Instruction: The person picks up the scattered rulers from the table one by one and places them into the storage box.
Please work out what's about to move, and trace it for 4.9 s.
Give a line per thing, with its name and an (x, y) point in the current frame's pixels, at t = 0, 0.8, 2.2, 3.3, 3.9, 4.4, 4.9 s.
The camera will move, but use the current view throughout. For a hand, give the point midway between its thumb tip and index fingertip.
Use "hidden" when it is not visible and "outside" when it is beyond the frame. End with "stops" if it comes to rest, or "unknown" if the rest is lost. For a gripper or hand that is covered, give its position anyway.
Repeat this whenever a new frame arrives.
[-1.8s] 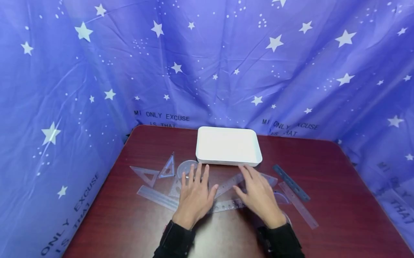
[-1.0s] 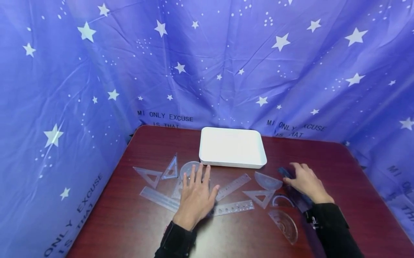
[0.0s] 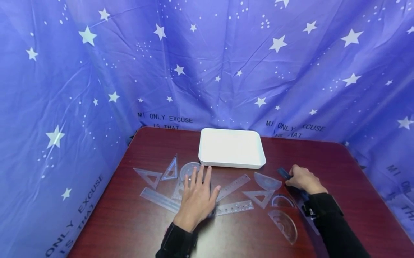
blue straight ruler: (296, 186) (267, 147) (238, 147) stops
wide clear straight ruler: (164, 201) (164, 201) (164, 201) (167, 203) (166, 204) (171, 208) (202, 188)
left hand: (217, 177) (210, 182) (177, 199) (168, 203) (168, 202) (168, 208) (197, 196)
right hand: (294, 181) (268, 147) (236, 146) (254, 175) (256, 202) (255, 202) (221, 194)

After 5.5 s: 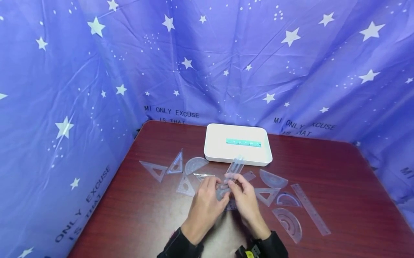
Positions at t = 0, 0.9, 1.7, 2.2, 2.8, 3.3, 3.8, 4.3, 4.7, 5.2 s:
wide clear straight ruler: (230, 178) (242, 132) (238, 140) stops
clear stencil ruler with holes: (231, 205) (231, 205) (231, 205) (231, 205) (231, 205) (231, 204) (231, 207) (232, 181) (235, 178) (235, 177)
left hand: (228, 190) (207, 191) (195, 187) (196, 187) (224, 198) (226, 208) (225, 211) (224, 191) (229, 188) (231, 186)
right hand: (230, 179) (248, 133) (239, 137) (238, 133) (247, 139) (253, 172) (261, 182) (266, 177) (240, 182) (241, 180)

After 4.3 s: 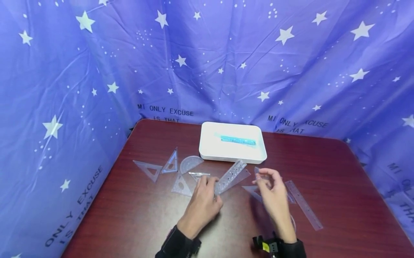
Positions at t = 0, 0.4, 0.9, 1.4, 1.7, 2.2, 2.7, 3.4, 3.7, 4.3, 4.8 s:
clear stencil ruler with holes: (228, 180) (230, 176) (231, 175) (246, 152) (240, 135) (234, 139) (234, 141) (235, 144) stops
left hand: (220, 190) (225, 187) (227, 185) (220, 187) (218, 191) (219, 193) (219, 193) (220, 193) (222, 192) (230, 191) (229, 186)
right hand: (261, 175) (235, 180) (237, 178) (250, 151) (243, 136) (236, 139) (237, 143) (239, 138) (242, 137) (262, 167) (249, 197)

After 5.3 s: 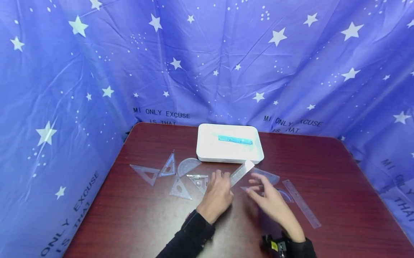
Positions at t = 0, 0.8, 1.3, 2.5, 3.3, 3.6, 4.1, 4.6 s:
short clear straight ruler: (237, 176) (248, 169) (246, 134) (229, 143) stops
left hand: (231, 186) (240, 181) (230, 184) (226, 183) (227, 186) stops
right hand: (252, 183) (249, 169) (247, 133) (233, 138) (241, 136) (258, 143) (299, 179) (303, 201)

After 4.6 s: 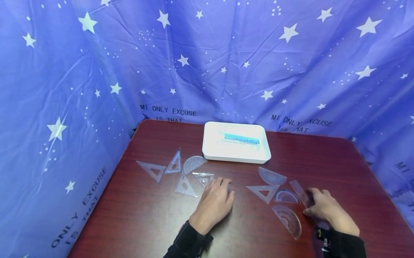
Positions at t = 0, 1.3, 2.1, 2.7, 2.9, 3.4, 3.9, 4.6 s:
long clear straight ruler: (309, 204) (276, 149) (246, 135) (239, 138) (238, 139) hidden hidden hidden
left hand: (234, 187) (231, 188) (227, 189) (223, 190) (221, 189) (206, 183) (168, 171) (160, 171)
right hand: (311, 203) (275, 148) (244, 139) (240, 143) (241, 141) (241, 145) (247, 189) (256, 198)

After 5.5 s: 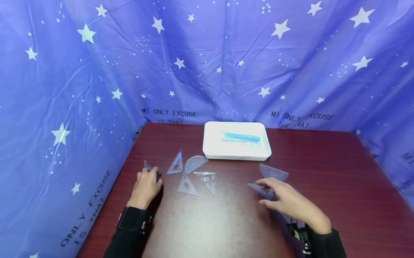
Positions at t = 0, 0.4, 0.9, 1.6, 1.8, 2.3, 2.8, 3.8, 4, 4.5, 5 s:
long clear triangle set square: (152, 171) (152, 171) (166, 167) (215, 183) (222, 184) (230, 188) (234, 162) (245, 137) (245, 141) (244, 143) (243, 144)
left hand: (162, 177) (160, 178) (162, 169) (215, 188) (224, 193) (226, 196) (220, 190) (201, 182) (201, 183) (192, 182) (189, 186)
right hand: (260, 194) (260, 194) (258, 191) (229, 173) (226, 178) (231, 187) (242, 159) (251, 138) (250, 138) (248, 139) (248, 152)

